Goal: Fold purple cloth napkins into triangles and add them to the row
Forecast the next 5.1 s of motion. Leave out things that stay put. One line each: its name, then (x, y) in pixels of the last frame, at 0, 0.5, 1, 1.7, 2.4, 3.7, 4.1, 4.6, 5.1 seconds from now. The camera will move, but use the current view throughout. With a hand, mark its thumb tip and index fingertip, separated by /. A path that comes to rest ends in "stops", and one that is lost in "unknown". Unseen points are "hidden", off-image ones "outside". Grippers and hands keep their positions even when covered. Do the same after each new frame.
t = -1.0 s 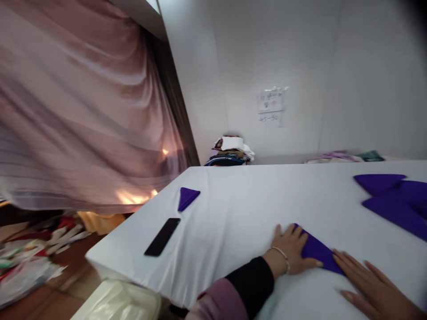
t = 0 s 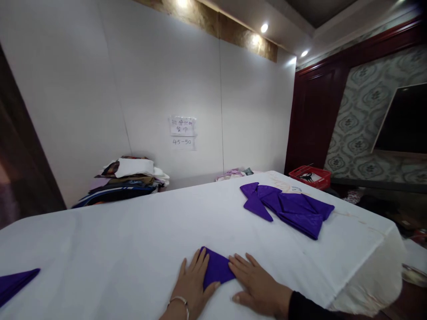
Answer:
purple cloth napkin: (216, 268) (216, 268) (216, 268) (216, 268) (214, 278) (199, 260) (203, 262) stops
left hand: (219, 279)/(210, 254) (201, 294)/(197, 267) (191, 284)/(181, 260) (200, 277)/(196, 262) (195, 287)/(195, 282) (191, 265)/(184, 253) (194, 266)/(193, 249) (206, 269)/(201, 249) (205, 268)/(200, 250)

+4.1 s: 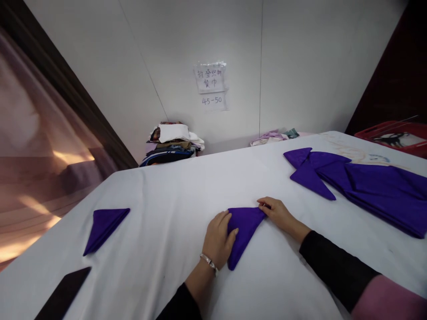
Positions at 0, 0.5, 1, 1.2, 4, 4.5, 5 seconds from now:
purple cloth napkin: (244, 228) (243, 227) (243, 227) (243, 227) (253, 235) (256, 227) (249, 222)
left hand: (236, 230)/(233, 214) (247, 234)/(241, 214) stops
right hand: (260, 207)/(256, 204) (249, 230)/(240, 211) (245, 242)/(238, 216) (248, 237)/(240, 215) (252, 240)/(243, 226) (254, 221)/(247, 212) (256, 215)/(251, 209)

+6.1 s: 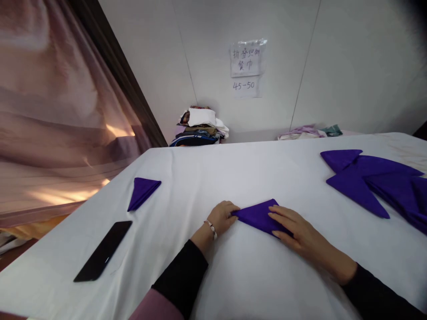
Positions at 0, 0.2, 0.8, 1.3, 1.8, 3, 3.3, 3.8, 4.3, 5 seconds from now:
purple cloth napkin: (263, 218) (262, 216) (262, 216) (262, 216) (262, 216) (266, 215) (266, 215) (274, 208) (310, 158) (299, 197)
left hand: (236, 218)/(242, 213) (235, 214)/(241, 213) (231, 212)/(240, 211) (225, 206)/(232, 204) (262, 237)/(259, 211) (256, 227)/(255, 207) (257, 226)/(255, 206) (250, 216)/(248, 198) (248, 218)/(246, 202) (264, 207)/(256, 188)
right hand: (278, 231)/(268, 215) (275, 238)/(265, 218) (275, 240)/(265, 219) (275, 240)/(264, 218) (275, 240)/(264, 219) (273, 220)/(274, 195) (276, 224)/(273, 195) (285, 212)/(286, 189) (312, 159)/(328, 149) (320, 190)/(290, 175)

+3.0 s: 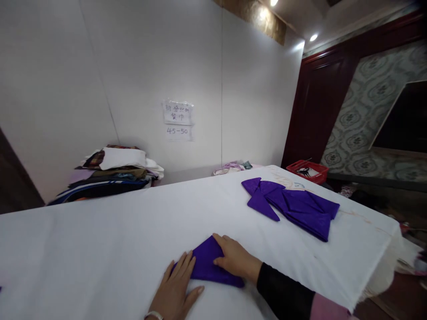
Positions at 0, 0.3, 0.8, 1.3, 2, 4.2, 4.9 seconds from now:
purple cloth napkin: (208, 262) (208, 262) (215, 249) (235, 191) (229, 230) (237, 194) (236, 192)
left hand: (200, 286)/(197, 258) (200, 283)/(197, 257) (192, 273)/(188, 249) (190, 279)/(186, 256) (203, 253)/(195, 234) (202, 237)/(204, 236) (202, 236)/(204, 236)
right hand: (215, 264)/(213, 235) (218, 268)/(212, 235) (223, 249)/(223, 224) (236, 191)/(244, 182) (240, 217)/(221, 210) (243, 191)/(242, 191) (240, 199)/(240, 190)

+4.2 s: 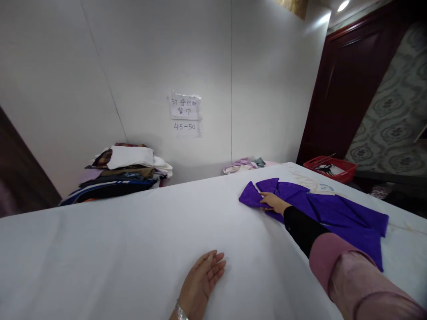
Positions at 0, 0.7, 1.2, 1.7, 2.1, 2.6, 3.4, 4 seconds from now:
left hand: (213, 255)/(215, 253) (213, 255)/(216, 254) (215, 255)/(216, 254) (216, 256)/(218, 255) (217, 257)/(219, 255) (230, 277)/(227, 273) (232, 282)/(233, 283) (232, 282)/(234, 284)
right hand: (259, 194)/(258, 194) (256, 203)/(255, 192) (253, 201)/(245, 192) (256, 204)/(250, 193) (273, 224)/(266, 209) (283, 246)/(275, 233) (267, 203)/(262, 197) (264, 209)/(263, 201)

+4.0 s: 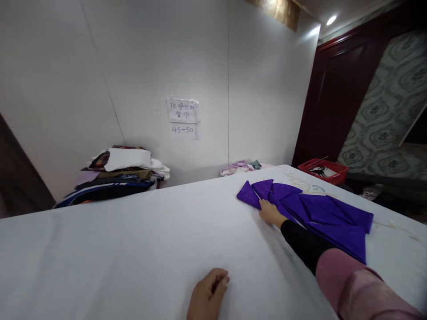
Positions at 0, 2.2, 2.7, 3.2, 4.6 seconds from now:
purple cloth napkin: outside outside outside (73, 298) (210, 283)
left hand: (227, 278)/(229, 280) outside outside outside/(93, 312) (182, 315)/(186, 305)

